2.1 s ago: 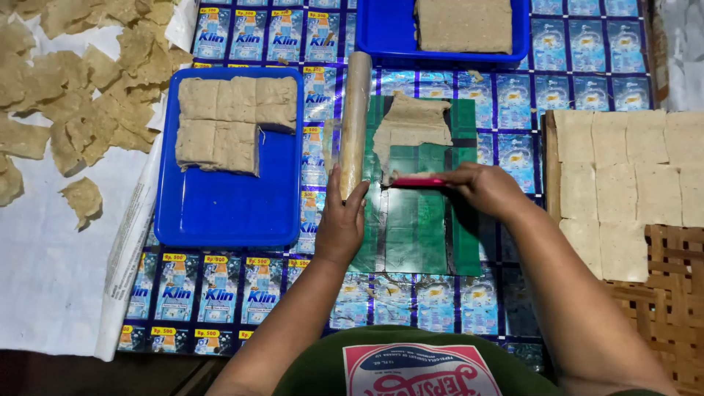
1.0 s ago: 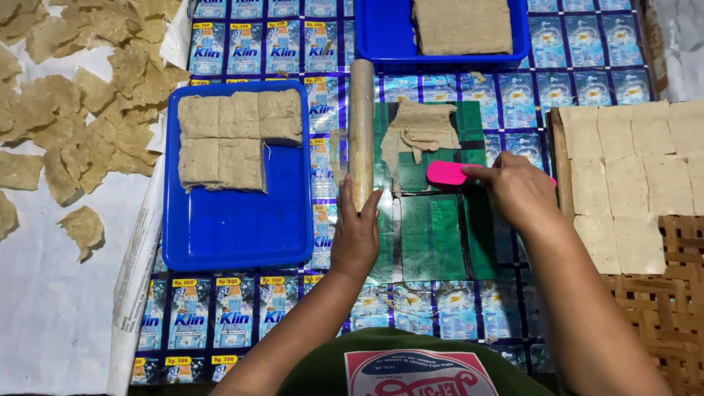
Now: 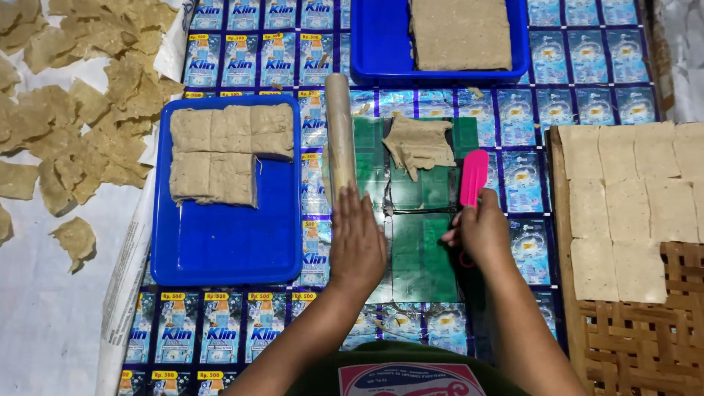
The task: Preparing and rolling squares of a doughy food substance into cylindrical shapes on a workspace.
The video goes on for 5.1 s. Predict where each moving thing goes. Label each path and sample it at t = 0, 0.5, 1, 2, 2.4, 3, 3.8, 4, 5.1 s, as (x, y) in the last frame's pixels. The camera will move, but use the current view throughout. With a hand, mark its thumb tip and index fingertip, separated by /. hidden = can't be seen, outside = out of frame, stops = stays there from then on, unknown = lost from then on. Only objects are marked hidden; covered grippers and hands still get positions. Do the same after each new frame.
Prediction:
pink plastic spatula: (470, 206) (438, 173) (428, 153) (442, 165) (430, 166) (431, 154) (453, 112) (449, 125) (430, 214)
flattened piece of beige dough: (419, 142) (408, 135) (402, 139) (401, 141) (406, 139) (407, 125) (409, 124) (407, 126) (412, 113)
left hand: (379, 224)/(368, 193) (422, 166)/(397, 138) (380, 143)/(373, 112) (371, 137)/(363, 109) (387, 133)/(383, 105) (394, 112)/(409, 115) (400, 156)/(402, 109) (401, 151)/(405, 113) (361, 140)/(354, 95)
right hand: (469, 208)/(476, 195) (435, 180)/(438, 165) (424, 158)/(433, 137) (441, 167)/(443, 151) (428, 171)/(430, 151) (417, 151)/(430, 152) (455, 119)/(439, 107) (458, 123)/(438, 118) (422, 212)/(423, 210)

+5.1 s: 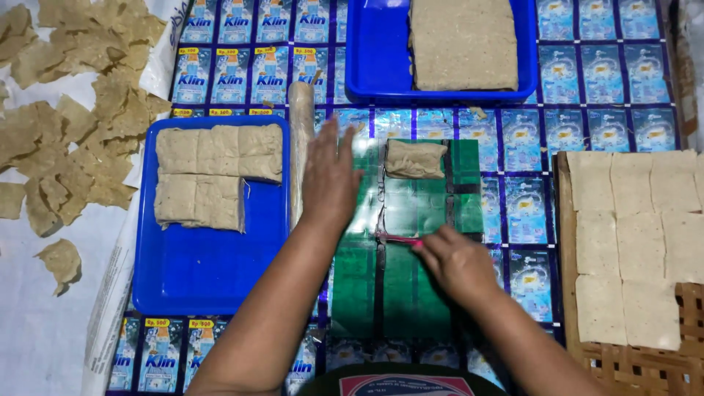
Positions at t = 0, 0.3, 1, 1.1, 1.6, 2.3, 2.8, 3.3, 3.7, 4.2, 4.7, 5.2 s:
plastic-wrapped rolling pin: (299, 157) (307, 166) (354, 227) (374, 242) (389, 156) (390, 161) (391, 188) (390, 232) (386, 223) (385, 191) (381, 231) (381, 177)
pink plastic spatula: (431, 244) (381, 291) (359, 307) stops
flattened piece of beige dough: (415, 160) (415, 160) (415, 160) (415, 160) (396, 151) (399, 154) (396, 173) (392, 200) (389, 197) (390, 199) (385, 200) (392, 207)
left hand: (358, 172)/(351, 127) (314, 222)/(307, 179) (321, 284)/(302, 246) (335, 277)/(329, 240) (363, 154)/(349, 146) (349, 140)/(348, 136) (358, 181)/(361, 158) (347, 246)/(353, 217) (354, 218)/(346, 190) (347, 160)/(335, 125) (344, 234)/(342, 206) (352, 194)/(342, 166)
right hand: (421, 248)/(423, 245) (375, 305)/(368, 276) (449, 168)/(438, 141) (418, 219)/(423, 175) (432, 129)/(451, 141) (439, 140)/(443, 137) (432, 175)/(439, 137) (428, 239)/(437, 198) (416, 222)/(442, 183) (413, 155)/(434, 120) (412, 238)/(425, 198) (422, 158)/(438, 147)

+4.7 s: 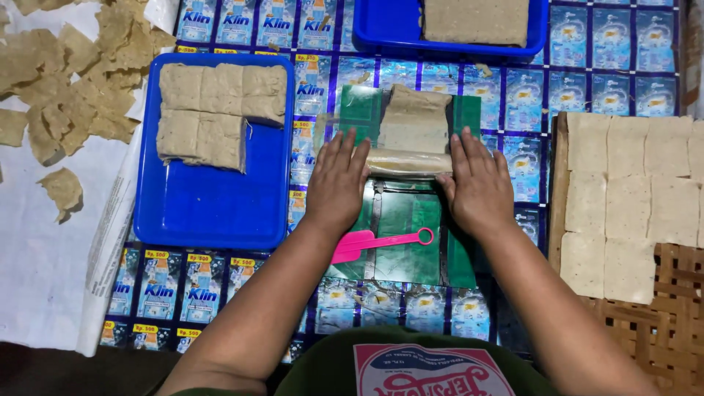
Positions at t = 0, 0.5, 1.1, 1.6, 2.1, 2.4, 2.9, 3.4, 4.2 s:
plastic-wrapped rolling pin: (408, 164) (412, 109) (403, 128) (411, 149) (402, 169) (405, 136) (404, 153) (405, 180) (403, 173)
left hand: (368, 169)/(368, 139) (379, 129)/(371, 97) (372, 131)/(366, 117) (368, 124)/(370, 96) (366, 159)/(364, 130) (366, 96)/(356, 60) (370, 129)/(369, 104) (384, 113)/(389, 76) (372, 196)/(368, 148)
right hand: (436, 178)/(453, 136) (454, 93)/(472, 83) (440, 100)/(449, 109) (453, 132)/(462, 110) (443, 163)/(461, 130) (446, 93)/(468, 56) (434, 141)/(446, 104) (425, 117)/(432, 83) (430, 195)/(449, 165)

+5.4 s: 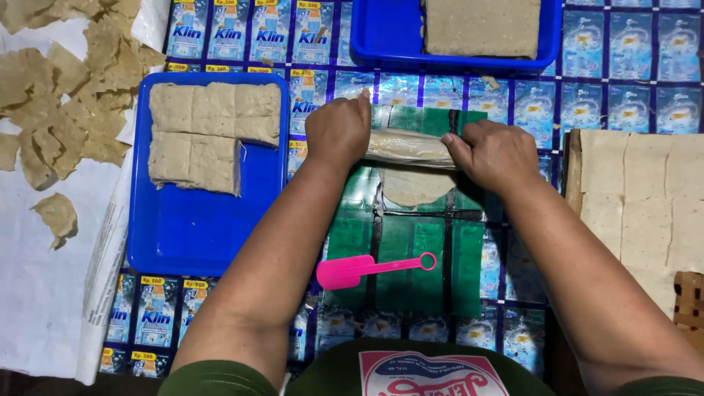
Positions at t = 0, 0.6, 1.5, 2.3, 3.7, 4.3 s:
plastic-wrapped rolling pin: (407, 148) (405, 165) (405, 195) (401, 158) (405, 218) (395, 181)
flattened piece of beige dough: (416, 172) (416, 177) (413, 168) (405, 176) (413, 177) (401, 174)
left hand: (369, 98)/(356, 123) (357, 116)/(351, 144) (365, 199)/(361, 170) (363, 108)/(340, 78) (361, 226)/(351, 191) (353, 148)/(339, 120)
right hand: (448, 139)/(474, 146) (456, 144)/(465, 151) (441, 211)/(457, 170) (434, 117)/(451, 80) (434, 236)/(469, 189) (427, 152)/(450, 112)

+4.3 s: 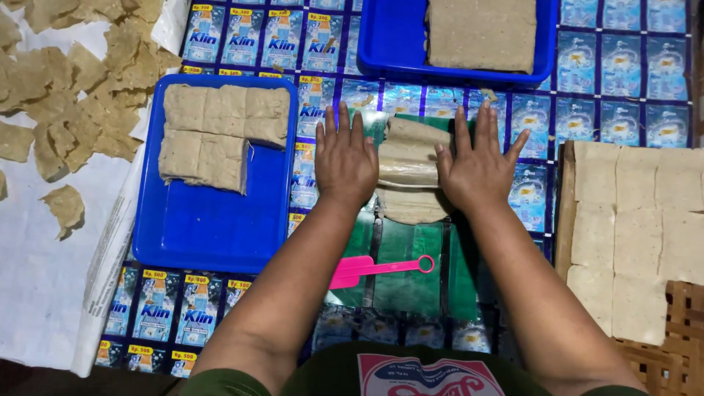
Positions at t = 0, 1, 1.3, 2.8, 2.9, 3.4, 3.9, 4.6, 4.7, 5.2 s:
plastic-wrapped rolling pin: (408, 173) (407, 164) (410, 195) (409, 153) (411, 156) (411, 181) (412, 220) (411, 185) (413, 171) (419, 163)
flattened piece of beige dough: (415, 166) (416, 149) (418, 158) (414, 150) (417, 153) (417, 154) (421, 171) (411, 169) (415, 181) (412, 176)
left hand: (370, 140)/(357, 114) (373, 149)/(367, 124) (366, 207)/(363, 175) (371, 112)/(357, 98) (370, 99)/(356, 70) (365, 157)/(360, 123) (365, 228)/(361, 196) (381, 164)/(363, 135) (377, 132)/(364, 106) (391, 141)/(384, 112)
right hand: (440, 146)/(462, 110) (435, 159)/(474, 126) (437, 216)/(469, 178) (447, 129)/(461, 105) (455, 108)/(475, 82) (450, 165)/(473, 133) (453, 238)/(472, 201) (449, 168)/(472, 136) (448, 137)/(463, 108) (365, 249)/(366, 247)

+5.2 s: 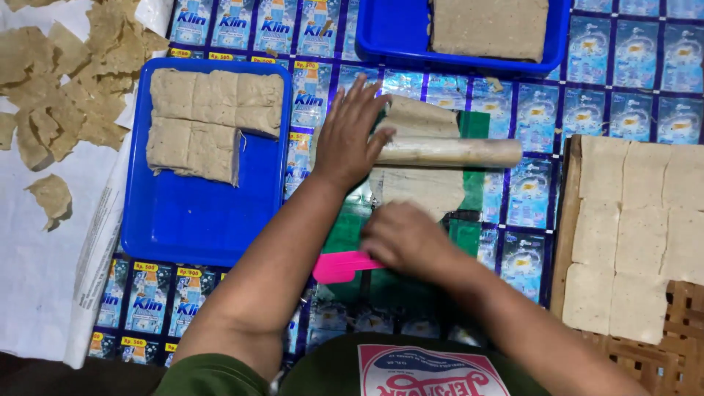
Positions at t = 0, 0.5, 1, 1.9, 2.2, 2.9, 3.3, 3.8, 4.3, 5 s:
plastic-wrapped rolling pin: (424, 152) (362, 88) (328, 125) stops
pink plastic spatula: (370, 261) (407, 241) (542, 189) (517, 161) (503, 159) (475, 155) (547, 206) (511, 202) (452, 197) (455, 252)
left hand: (395, 128)/(388, 97) (354, 164)/(321, 132) (335, 183)/(331, 158) stops
right hand: (364, 243)/(366, 240) (401, 255)/(396, 245) (517, 195)/(515, 189) (483, 165)/(487, 168) (470, 165)/(471, 162) (442, 164)/(444, 157) (516, 213)/(515, 205) (482, 213)/(482, 206) (422, 211)/(423, 206) (448, 242)/(462, 246)

